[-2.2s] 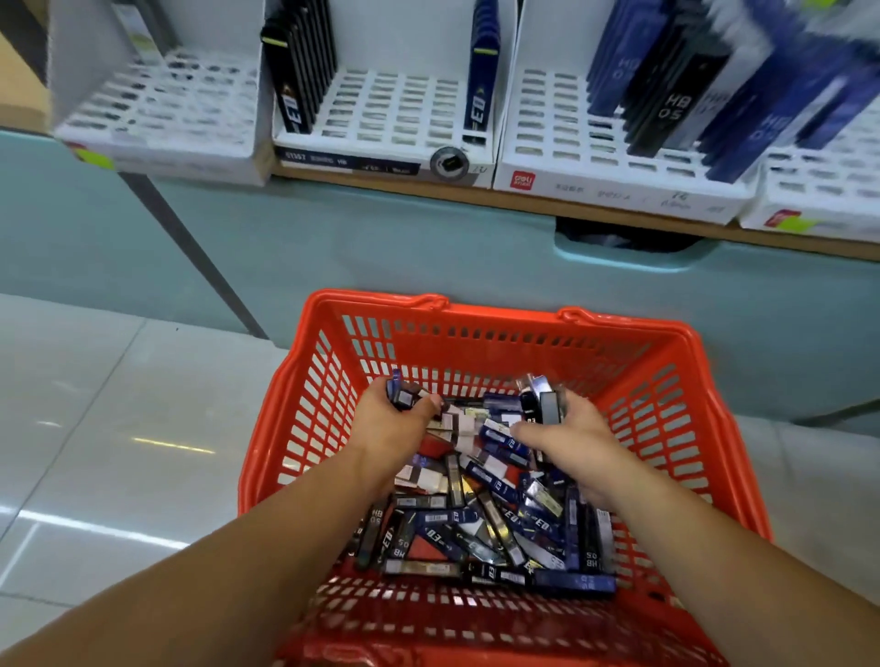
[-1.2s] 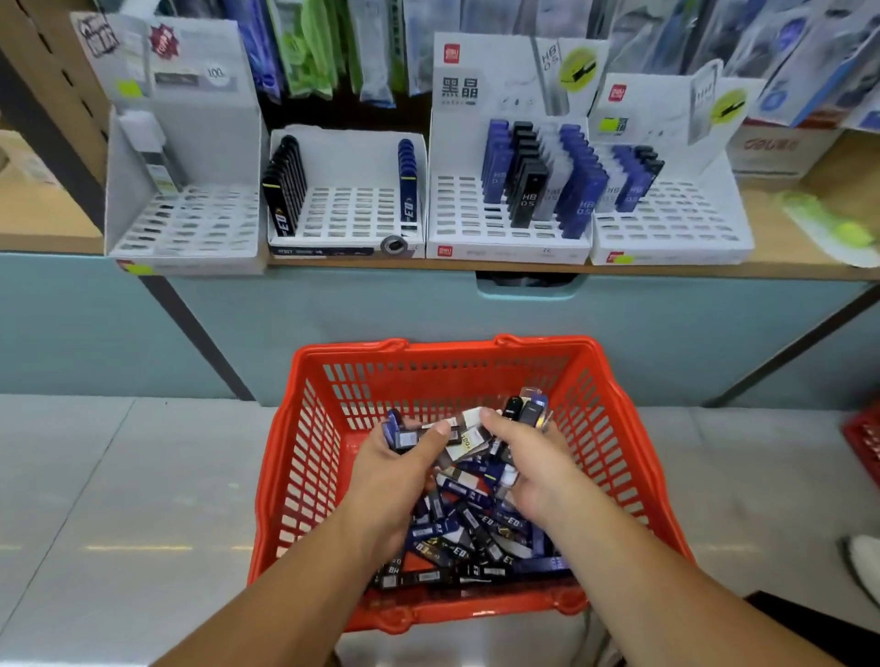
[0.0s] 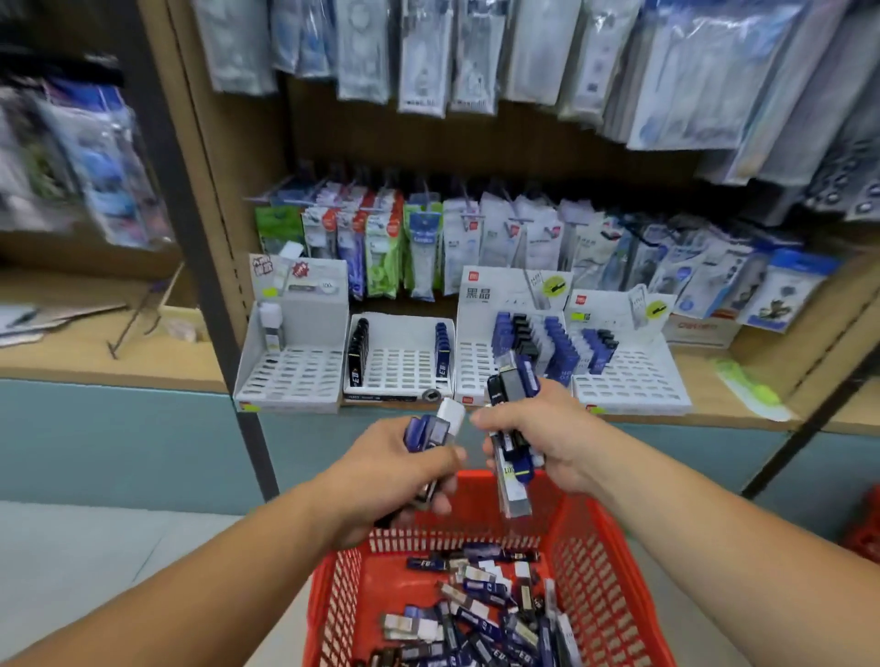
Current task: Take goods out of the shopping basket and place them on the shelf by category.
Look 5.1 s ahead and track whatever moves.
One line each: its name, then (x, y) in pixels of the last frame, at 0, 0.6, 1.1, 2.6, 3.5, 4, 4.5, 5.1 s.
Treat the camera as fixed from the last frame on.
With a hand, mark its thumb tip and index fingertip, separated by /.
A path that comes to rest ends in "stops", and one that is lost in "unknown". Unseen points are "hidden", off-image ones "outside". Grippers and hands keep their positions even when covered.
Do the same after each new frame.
small bunch of blue and black lead cases: (419, 437) (375, 372) (318, 347) (223, 385) (218, 388) (239, 349) (258, 351) (217, 365)
large bunch of mixed lead cases: (513, 406) (455, 349) (437, 345) (273, 287) (274, 306) (310, 292) (338, 298) (294, 278)
clear lead case with white cap: (445, 424) (407, 356) (381, 335) (247, 320) (253, 332) (255, 314) stops
clear lead case with white cap: (510, 484) (443, 407) (414, 396) hidden hidden (284, 330) (279, 319) (258, 320)
left hand: (464, 454)/(451, 461) (412, 393)/(410, 392) (352, 346)/(355, 347) (248, 384)/(241, 390) (242, 386)/(239, 388) (274, 335)/(272, 350) (283, 345)/(280, 352) (246, 358)/(244, 362)
right hand: (469, 421)/(483, 405) (410, 350)/(424, 336) (398, 344)/(403, 327) (263, 307)/(273, 300) (263, 327)/(270, 318) (276, 289)/(281, 284) (305, 278)/(316, 284) (277, 299)/(291, 295)

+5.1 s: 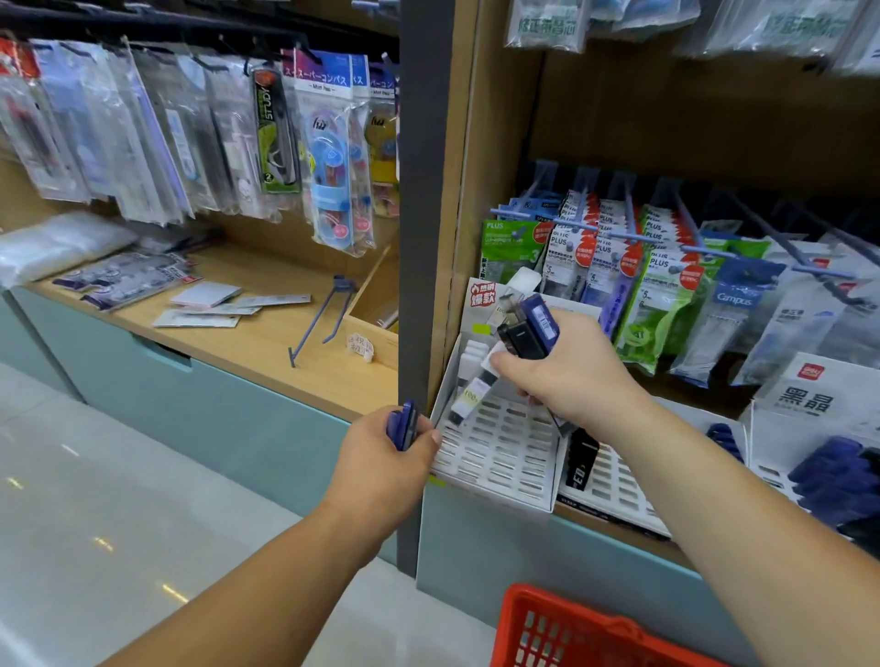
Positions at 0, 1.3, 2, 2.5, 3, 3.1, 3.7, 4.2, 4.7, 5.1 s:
small bunch of blue and black lead cases: (403, 426) (410, 421) (437, 421) (398, 438) (394, 446) (395, 447) (402, 427) (481, 424) (468, 423) (442, 395)
large bunch of mixed lead cases: (527, 329) (529, 350) (538, 348) (500, 353) (495, 356) (497, 356) (517, 368) (549, 377) (539, 390) (541, 438)
clear lead case with white cap: hidden (507, 417) (480, 397) (465, 389) stops
clear lead case with white cap: hidden hidden hidden hidden hidden hidden hidden hidden (543, 439) (581, 488)
left hand: (438, 424)/(435, 429) (444, 414)/(440, 423) (479, 429)/(481, 414) (441, 447)/(425, 433) (441, 458)/(419, 459) (442, 457)/(420, 458) (437, 429)/(427, 440) (547, 428)/(519, 437) (525, 443)/(500, 437) (492, 392)/(482, 397)
right hand: (496, 355)/(517, 352) (485, 349)/(489, 338) (498, 366)/(510, 361) (468, 368)/(480, 347) (463, 372)/(474, 348) (466, 374)/(477, 353) (471, 367)/(481, 361) (502, 368)/(500, 367) (497, 392)/(494, 378) (500, 470)/(493, 456)

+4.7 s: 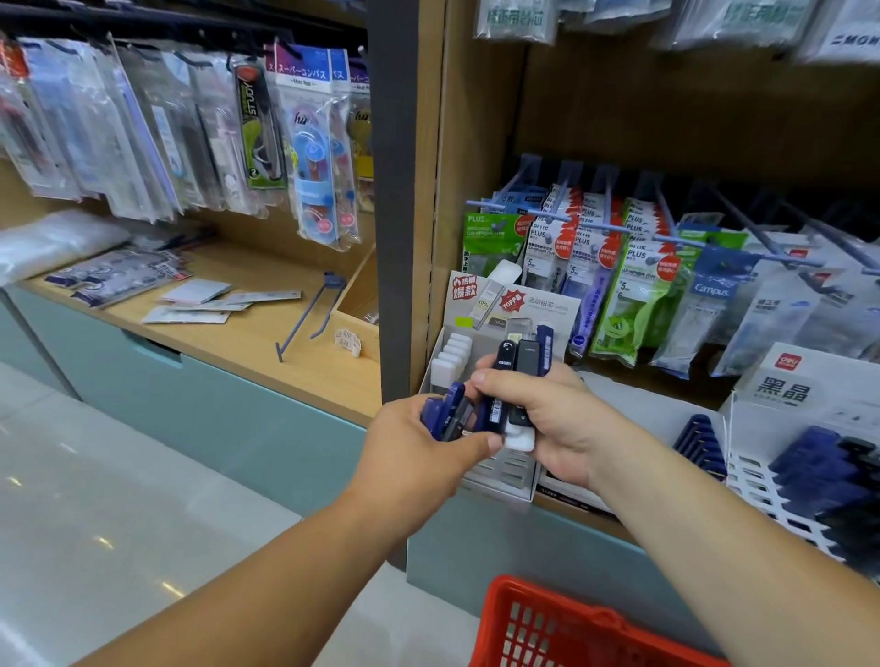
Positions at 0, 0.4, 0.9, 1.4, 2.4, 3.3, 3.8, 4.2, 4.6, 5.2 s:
small bunch of blue and black lead cases: (445, 414) (418, 385) (403, 391) (336, 402) (374, 457) (389, 430) (501, 413) (480, 416) (445, 415) (407, 437)
large bunch of mixed lead cases: (517, 381) (517, 427) (511, 441) (508, 380) (481, 350) (516, 365) (590, 376) (558, 369) (524, 368) (534, 355)
clear lead case with white cap: hidden (484, 389) (462, 417) (424, 400) (442, 395) stops
clear lead case with white cap: (520, 429) (554, 476) (552, 485) hidden hidden (530, 423) (577, 423) (544, 411) (502, 404) (485, 416)
black HB 0.5 lead case: hidden hidden hidden hidden hidden hidden (590, 388) (562, 375) (527, 373) hidden
left hand: (501, 433)/(477, 428) (468, 383)/(458, 388) (451, 386)/(445, 394) (375, 388)/(378, 390) (397, 438)/(410, 434) (439, 437)/(417, 447) (552, 403)/(554, 432) (543, 426)/(538, 432) (513, 411)/(499, 414) (469, 445)/(459, 457)
right hand: (475, 383)/(472, 369) (476, 459)/(469, 446) (476, 475)/(457, 465) (467, 418)/(470, 400) (451, 367)/(462, 344) (470, 367)/(474, 366) (543, 344)/(550, 361) (517, 346)/(519, 338) (485, 345)/(484, 330) (505, 323)/(505, 312)

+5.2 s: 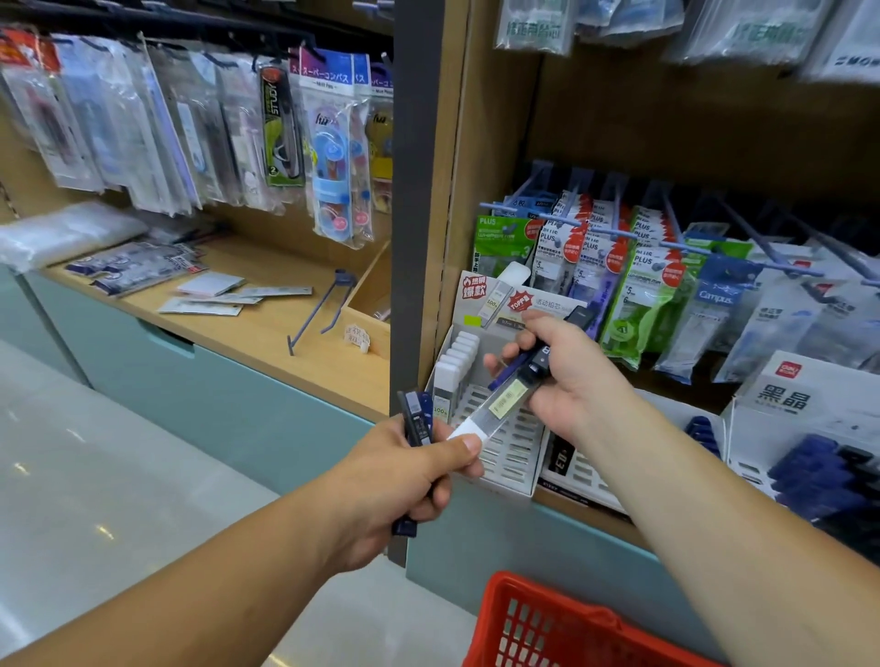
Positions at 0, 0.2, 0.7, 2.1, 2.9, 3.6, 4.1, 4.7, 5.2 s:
small bunch of blue and black lead cases: (415, 429) (387, 424) (368, 395) (370, 397) (353, 391) (382, 399) (381, 401) (388, 426) (386, 417)
large bunch of mixed lead cases: (540, 355) (543, 323) (465, 385) (492, 343) (482, 359) (487, 354) (493, 344) (474, 374) (465, 399)
clear lead case with white cap: (491, 411) (464, 414) (430, 419) (444, 378) (442, 393) stops
clear lead case with white cap: hidden hidden hidden (407, 391) (393, 392) (417, 400) (445, 385) (434, 407) (435, 409)
left hand: (475, 438)/(465, 450) (444, 440)/(428, 444) (421, 416)/(413, 418) (417, 405)/(403, 404) (394, 403)/(388, 393) (418, 413)/(417, 393) (416, 409)/(414, 401) (422, 441)/(413, 428) (417, 430)/(412, 424)
right hand: (513, 323)/(513, 312) (512, 311)/(510, 287) (434, 419)/(434, 398) (455, 362)/(456, 350) (450, 377)/(453, 363) (450, 381)/(453, 349) (455, 362)/(461, 353) (438, 390)/(443, 378) (464, 410)/(436, 374)

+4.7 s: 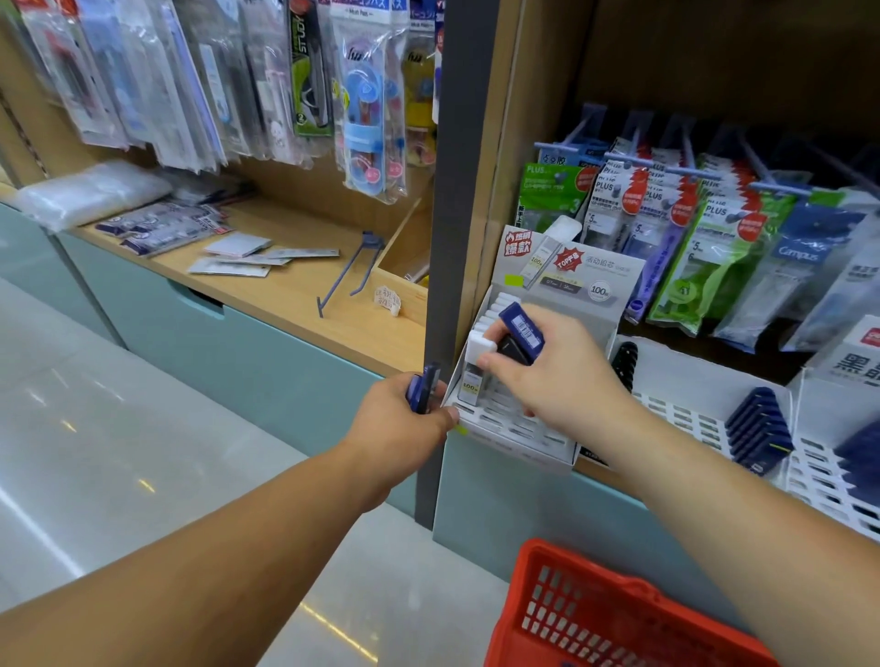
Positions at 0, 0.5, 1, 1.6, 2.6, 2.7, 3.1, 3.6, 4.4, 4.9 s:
small bunch of blue and black lead cases: (424, 389) (423, 380) (426, 369) (547, 408) (715, 445) (735, 445) (728, 392) (755, 378) (763, 415) (785, 364)
large bunch of mixed lead cases: (518, 336) (507, 363) (521, 350) (702, 394) (871, 460) outside outside outside outside outside
blue 0.3 lead case: hidden hidden hidden (713, 472) (842, 509) (867, 516) (835, 480) (871, 461) (817, 474) (820, 469)
black HB 0.5 lead case: hidden hidden hidden (688, 387) (855, 456) (867, 458) outside outside outside outside
blue lead case with barcode: hidden hidden hidden (721, 346) outside outside outside outside outside outside
left hand: (460, 405)/(450, 392) (455, 394)/(450, 387) (459, 380)/(455, 379) (591, 430)/(568, 444) (794, 472)/(789, 498) (809, 491)/(814, 506) (778, 424)/(765, 449) (809, 404)/(810, 410) (783, 433)/(783, 433) (851, 399)/(846, 413)
right hand: (479, 352)/(486, 340) (505, 375)/(476, 336) (507, 362)/(494, 343) (634, 344)/(605, 338) (846, 385)/(831, 379) (863, 389)/(844, 378) (870, 451)/(869, 449) (873, 455)/(858, 474) (877, 500)/(877, 504) (843, 479)/(872, 509)

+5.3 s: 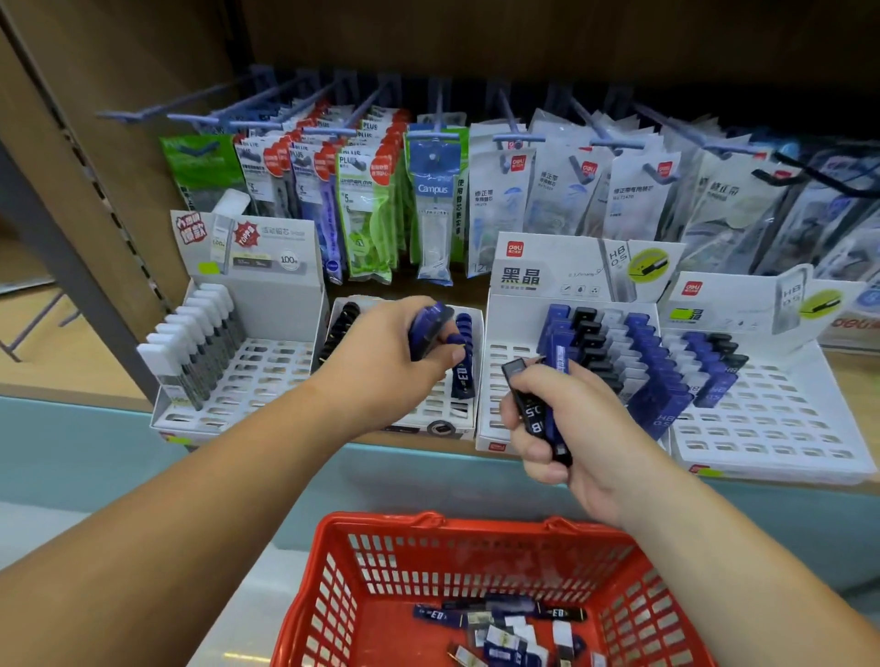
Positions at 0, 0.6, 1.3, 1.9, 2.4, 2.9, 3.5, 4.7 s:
small bunch of blue and black lead cases: (429, 330) (433, 342) (448, 356) (429, 340) (350, 339) (391, 359) (390, 354) (368, 377)
large bunch of mixed lead cases: (545, 406) (555, 413) (557, 415) (553, 398) (530, 423) (512, 398) (509, 380) (508, 374)
blue 0.3 lead case: (462, 371) (462, 383) (462, 390) (459, 391) (455, 393) hidden hidden hidden
black HB 0.5 lead case: (528, 399) (533, 411) (525, 407) (488, 404) (441, 373) (445, 380) (419, 359) (388, 383)
blue lead case with barcode: (558, 374) (565, 389) (565, 395) (559, 374) (531, 424) (501, 426) (482, 424) (464, 391)
left hand: (457, 346)/(447, 345) (457, 356)/(449, 357) (460, 373)/(449, 372) (472, 370)/(469, 374) (408, 355)/(413, 357) (442, 399)/(444, 377) (445, 377)/(436, 396) (408, 400)/(401, 411)
right hand: (513, 382)/(517, 386) (519, 393)/(530, 382) (522, 394)/(515, 385) (486, 386)/(488, 379) (497, 349)/(483, 375) (474, 371)/(460, 380) (463, 347)/(459, 388) (469, 381)/(473, 369)

